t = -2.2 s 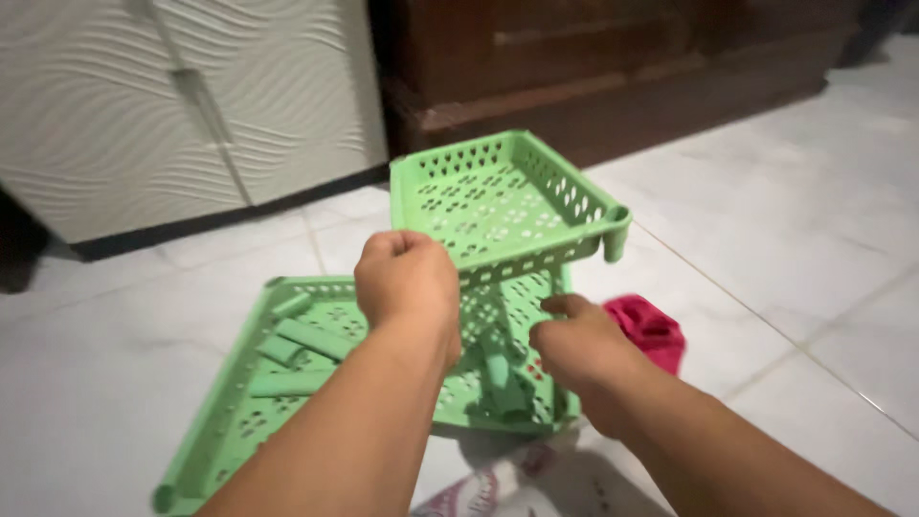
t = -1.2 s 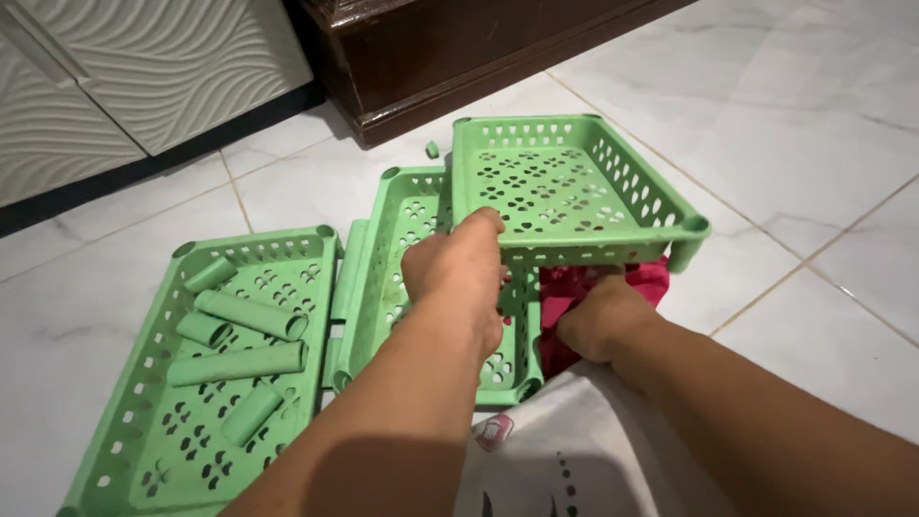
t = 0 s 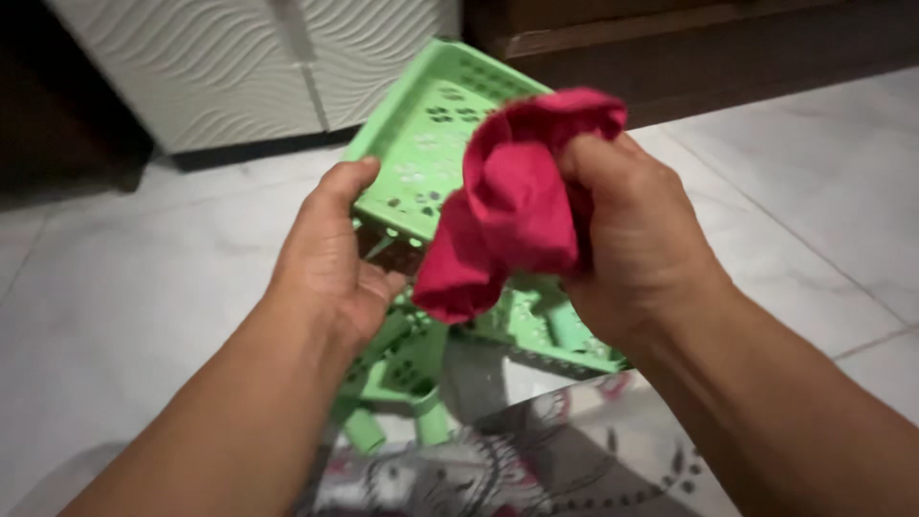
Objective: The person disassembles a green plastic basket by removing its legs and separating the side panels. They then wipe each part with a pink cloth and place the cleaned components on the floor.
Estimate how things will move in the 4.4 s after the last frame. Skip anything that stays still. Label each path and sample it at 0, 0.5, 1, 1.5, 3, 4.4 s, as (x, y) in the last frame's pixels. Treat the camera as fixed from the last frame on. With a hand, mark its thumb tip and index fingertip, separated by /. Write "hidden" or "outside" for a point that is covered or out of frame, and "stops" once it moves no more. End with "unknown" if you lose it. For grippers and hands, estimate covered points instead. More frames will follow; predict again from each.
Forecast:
green perforated plastic basket tray: (457, 165) (467, 355) (442, 361) (427, 370) (363, 363) (388, 356)
pink cloth: (517, 194) (301, 275) (277, 254) (370, 274) (109, 308) (75, 298)
left hand: (364, 156)/(386, 172) (272, 221)/(356, 250) (260, 222)/(367, 225) (227, 258)/(299, 297) (237, 346)/(267, 316) (130, 235)/(269, 214)
right hand: (558, 159)/(535, 123) (343, 231)/(343, 244) (325, 261)/(341, 216) (407, 251)/(435, 233) (247, 298)/(171, 266) (170, 287)/(163, 254)

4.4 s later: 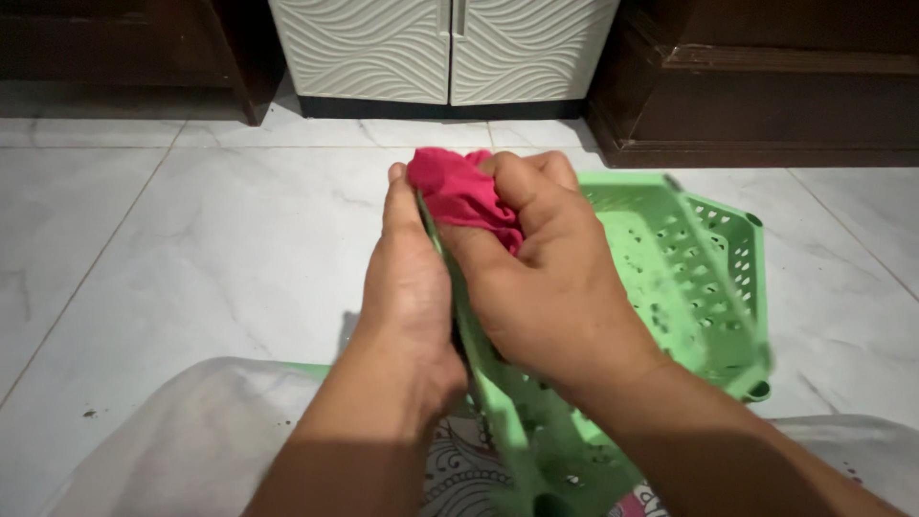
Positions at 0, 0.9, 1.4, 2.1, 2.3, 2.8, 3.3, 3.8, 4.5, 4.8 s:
green perforated plastic basket tray: (589, 337) (559, 350) (561, 331) (564, 333) (553, 337) (546, 334) (531, 331) (522, 326) (517, 316) (522, 329)
pink cloth: (462, 197) (547, 202) (518, 217) (564, 266) (499, 231) (558, 282) (485, 236) (474, 286) (477, 299) (469, 260)
left hand: (389, 163)/(502, 176) (409, 162)/(490, 219) (501, 136)/(520, 188) (517, 180)/(527, 196) (493, 169)/(506, 198) (495, 172)/(510, 195) (465, 130)/(499, 183) (406, 111)/(486, 183) (398, 104)/(471, 172) (413, 123)/(480, 192)
right hand: (443, 216)/(436, 186) (544, 205)/(542, 199) (489, 236)/(488, 224) (558, 255)/(552, 258) (490, 249)/(471, 229) (548, 257)/(544, 246) (468, 258)/(450, 240) (481, 328)/(428, 282) (467, 336)/(437, 311) (456, 300)/(438, 268)

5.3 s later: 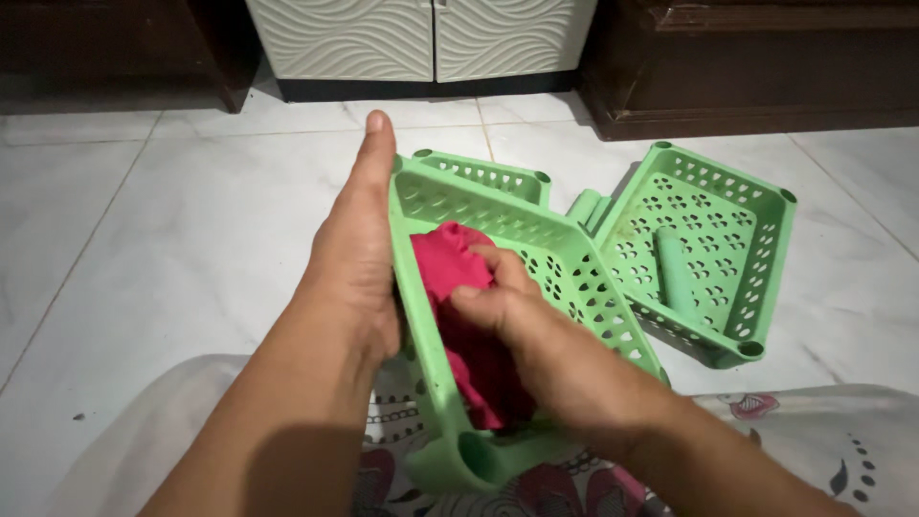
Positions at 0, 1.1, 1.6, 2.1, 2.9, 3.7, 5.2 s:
green perforated plastic basket tray: (517, 316) (520, 323) (528, 317) (529, 324) (523, 347) (534, 322) (474, 286)
pink cloth: (467, 309) (412, 140) (415, 175) (429, 146) (497, 207) (567, 213) (494, 135)
left hand: (369, 113)/(434, 165) (414, 158)/(470, 173) (347, 108)/(457, 154) (339, 152)/(453, 172) (446, 222)/(449, 215) (464, 202)/(459, 185) (262, 13)/(453, 99)
right hand: (460, 279)/(439, 249) (426, 180)/(394, 153) (420, 214)/(390, 182) (436, 182)/(424, 163) (490, 199)/(483, 191) (557, 190)/(557, 168) (481, 135)/(477, 80)

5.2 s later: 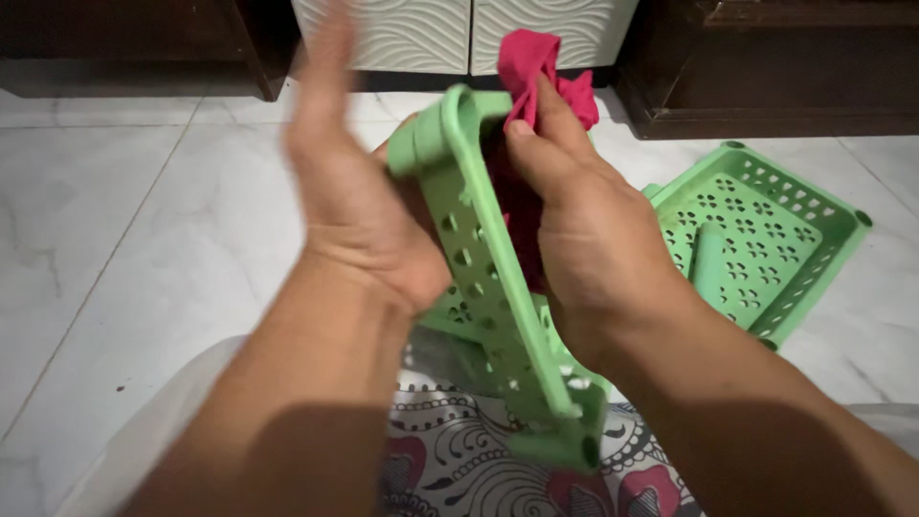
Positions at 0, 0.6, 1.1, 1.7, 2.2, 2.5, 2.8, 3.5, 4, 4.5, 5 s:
green perforated plastic basket tray: (510, 280) (569, 240) (561, 230) (628, 303) (600, 270) (595, 262) (550, 192) (597, 314) (613, 319) (616, 322) (610, 316)
pink cloth: (536, 129) (557, 121) (502, 156) (596, 155) (567, 145) (596, 90) (518, 118) (542, 96) (515, 154) (538, 226) (555, 243)
left hand: (324, 2)/(501, 92) (548, 251)/(538, 181) (527, 221)/(513, 158) (572, 323)/(507, 188) (557, 285)/(508, 107) (614, 156)/(576, 95) outside/(508, 5) (469, 99)/(561, 133) (464, 43)/(530, 136) (473, 84)/(544, 144) (463, 102)/(482, 152)
right hand: (525, 129)/(520, 73) (550, 104)/(540, 55) (487, 140)/(475, 86) (583, 66)/(593, 51) (545, 74)/(555, 53) (575, 43)/(589, 19) (502, 51)/(498, 12) (524, 90)/(526, 76) (500, 174)/(482, 153) (545, 226)/(536, 192) (550, 206)/(561, 182)

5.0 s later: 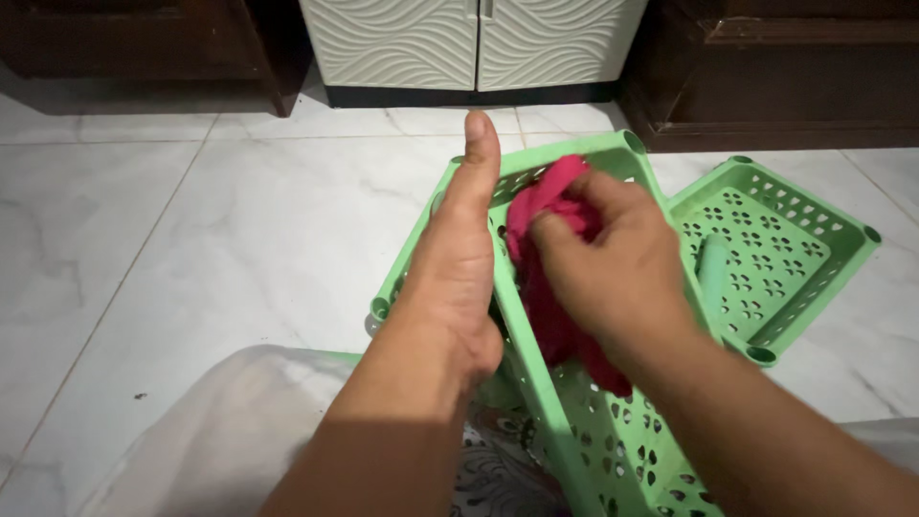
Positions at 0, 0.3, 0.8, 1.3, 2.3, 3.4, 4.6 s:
green perforated plastic basket tray: (610, 330) (622, 331) (625, 329) (614, 335) (572, 300) (594, 264) (612, 263)
pink cloth: (557, 258) (554, 255) (596, 256) (544, 181) (461, 153) (533, 189) (494, 198)
left hand: (467, 127)/(487, 169) (479, 116)/(539, 180) (477, 122)/(481, 173) (494, 116)/(524, 153) (445, 196)/(480, 191) (501, 286)/(499, 221) (460, 289)/(448, 167)
right hand: (552, 223)/(563, 199) (522, 229)/(522, 204) (606, 186)/(617, 174) (562, 180)/(555, 145) (482, 189)/(447, 148) (531, 216)/(531, 193) (464, 245)/(453, 193)

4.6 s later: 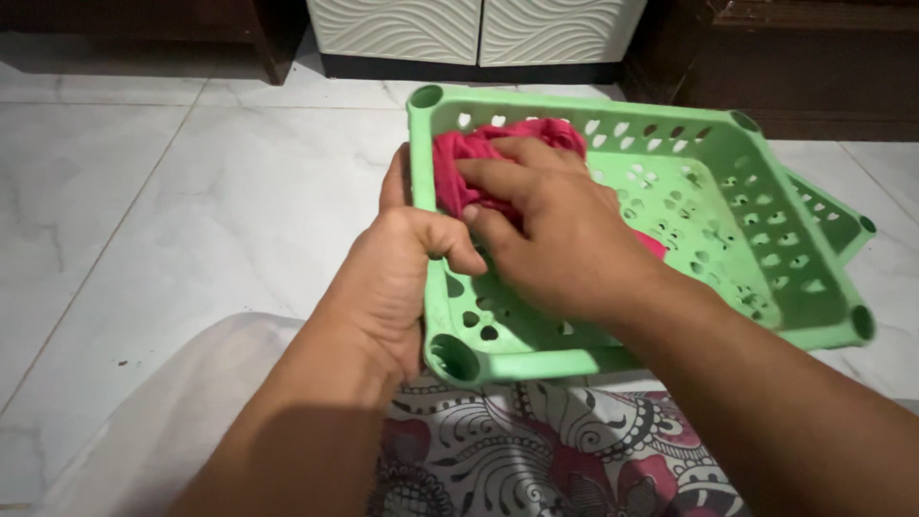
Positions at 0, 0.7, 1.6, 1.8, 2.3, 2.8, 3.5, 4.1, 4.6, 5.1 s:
green perforated plastic basket tray: (625, 237) (595, 248) (575, 260) (576, 248) (584, 248) (601, 230) (610, 205) (639, 206) (642, 206) (588, 214)
pink cloth: (503, 169) (537, 188) (598, 195) (612, 184) (601, 191) (660, 139) (626, 169) (537, 137) (547, 145) (603, 185)
left hand: (469, 259)/(456, 136) (475, 273)/(441, 139) (475, 299)/(443, 137) (474, 290)/(447, 148) (486, 284)/(462, 126) (504, 199)/(467, 132) (469, 137)/(473, 121) (448, 114)/(482, 117) (442, 116)/(487, 111) (399, 128)/(455, 132)
right hand: (471, 217)/(460, 164) (522, 213)/(520, 163) (618, 153)/(602, 113) (601, 146)/(593, 112) (593, 152)/(604, 95) (603, 171)/(652, 82) (591, 160)/(610, 106) (487, 186)/(483, 127) (480, 173)/(479, 122) (564, 163)/(584, 121)

